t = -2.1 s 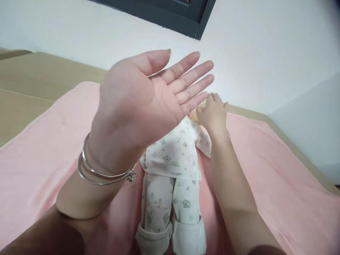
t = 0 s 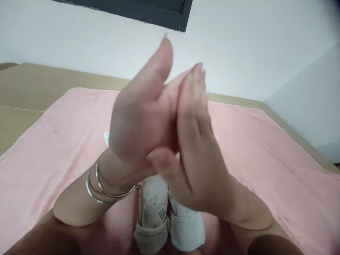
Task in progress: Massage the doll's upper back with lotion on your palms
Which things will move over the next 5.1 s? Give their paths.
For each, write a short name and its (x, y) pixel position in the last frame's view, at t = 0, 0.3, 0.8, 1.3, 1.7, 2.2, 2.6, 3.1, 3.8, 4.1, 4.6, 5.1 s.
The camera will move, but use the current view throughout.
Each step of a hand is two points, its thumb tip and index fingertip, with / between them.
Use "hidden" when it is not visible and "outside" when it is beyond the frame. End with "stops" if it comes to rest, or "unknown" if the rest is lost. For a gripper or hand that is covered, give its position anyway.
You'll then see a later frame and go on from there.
left hand: (164, 72)/(196, 71) (149, 63)/(193, 65) (166, 50)/(213, 53) (149, 95)/(146, 90) (157, 109)/(159, 106) (157, 116)/(163, 114) (156, 117)/(163, 114) (157, 116)/(163, 113) (162, 119)/(162, 122) (167, 126)/(168, 121) (162, 120)/(162, 124) (164, 117)/(161, 122)

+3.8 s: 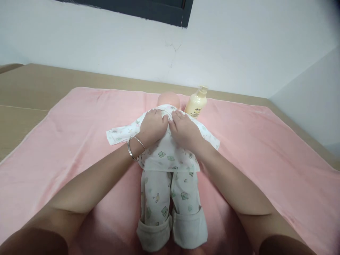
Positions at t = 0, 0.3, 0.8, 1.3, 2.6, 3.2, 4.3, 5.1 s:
left hand: (164, 117)/(164, 120) (169, 124)/(170, 119) (164, 118)/(164, 122) (165, 116)/(163, 121) (166, 127)/(169, 129) (167, 128)/(166, 126) (165, 117)/(164, 122) (165, 115)/(164, 115)
right hand: (170, 122)/(172, 113) (173, 116)/(176, 109) (170, 121)/(170, 116) (170, 122)/(173, 114) (171, 121)/(174, 112) (174, 115)/(174, 116) (171, 121)/(173, 112) (169, 119)/(170, 109)

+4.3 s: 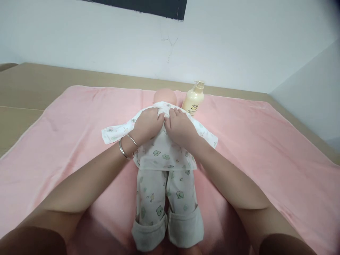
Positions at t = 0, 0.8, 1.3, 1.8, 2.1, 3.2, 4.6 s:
left hand: (161, 115)/(160, 120) (160, 112)/(160, 112) (160, 113)/(159, 110) (160, 113)/(160, 115) (160, 113)/(159, 116) (161, 113)/(159, 118) (163, 114)/(161, 118)
right hand: (167, 118)/(170, 109) (165, 117)/(166, 106) (166, 117)/(167, 106) (166, 117)/(166, 106) (165, 117)/(167, 106) (166, 120)/(164, 117) (169, 116)/(171, 115)

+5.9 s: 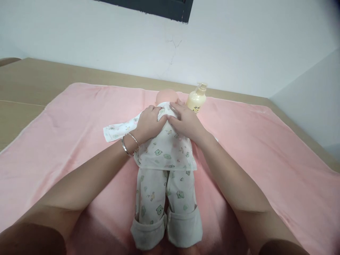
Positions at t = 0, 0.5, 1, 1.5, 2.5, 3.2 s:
left hand: (165, 115)/(164, 112) (164, 116)/(163, 114) (164, 116)/(163, 113) (164, 115)/(160, 116) (196, 72)/(193, 71) (163, 67)/(181, 70)
right hand: (169, 116)/(167, 106) (173, 113)/(173, 101) (169, 116)/(167, 110) (169, 117)/(169, 112) (190, 94)/(194, 77) (193, 96)/(194, 80)

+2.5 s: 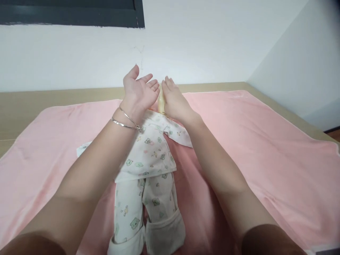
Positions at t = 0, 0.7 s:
left hand: (156, 76)/(157, 74) (112, 80)/(135, 78)

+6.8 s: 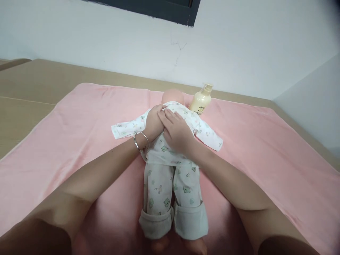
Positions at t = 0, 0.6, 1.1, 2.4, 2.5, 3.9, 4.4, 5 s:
left hand: (164, 110)/(169, 110) (163, 112)/(169, 108) (163, 112)/(169, 108) (163, 112)/(169, 108) (163, 112)/(168, 108) (172, 120)/(170, 122) (171, 110)/(168, 115) (171, 115)/(169, 116)
right hand: (166, 129)/(159, 113) (167, 128)/(166, 115) (171, 123)/(172, 112) (168, 127)/(166, 113) (168, 124)/(166, 112) (177, 112)/(177, 114) (176, 115)/(175, 114) (175, 114)/(176, 108)

